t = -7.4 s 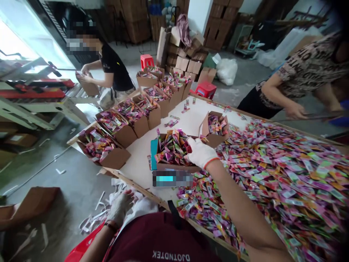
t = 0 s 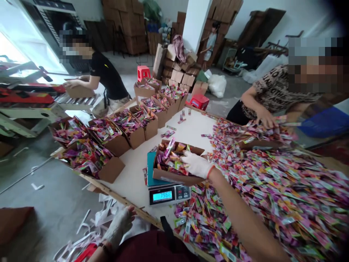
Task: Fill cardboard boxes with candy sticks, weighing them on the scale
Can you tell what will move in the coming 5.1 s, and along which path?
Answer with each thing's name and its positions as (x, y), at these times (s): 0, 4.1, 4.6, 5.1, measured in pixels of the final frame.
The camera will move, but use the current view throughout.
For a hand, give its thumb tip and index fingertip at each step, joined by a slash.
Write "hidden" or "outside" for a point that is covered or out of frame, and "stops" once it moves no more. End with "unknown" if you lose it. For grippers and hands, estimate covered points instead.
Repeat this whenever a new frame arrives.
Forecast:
open cardboard box of candy sticks: (263, 138) (227, 171) (197, 159) (177, 162)
left hand: (132, 207)/(134, 209) (209, 147)/(207, 150) unknown
right hand: (182, 166)/(177, 165) (235, 198)/(228, 195) (214, 181)/(209, 184) (205, 199)/(213, 185)

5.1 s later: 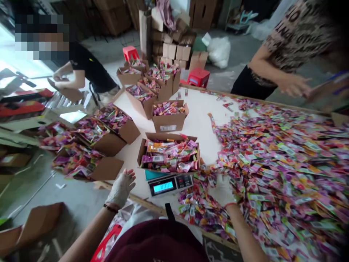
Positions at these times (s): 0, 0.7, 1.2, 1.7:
handful of candy sticks: hidden (228, 165) (155, 154) hidden
left hand: (126, 172)/(133, 172) (133, 192)/(139, 191) (125, 199)/(130, 197) (133, 199)/(135, 198)
right hand: (206, 188)/(215, 171) (233, 174)/(225, 161) (164, 162)/(151, 148) (190, 209)/(201, 196)

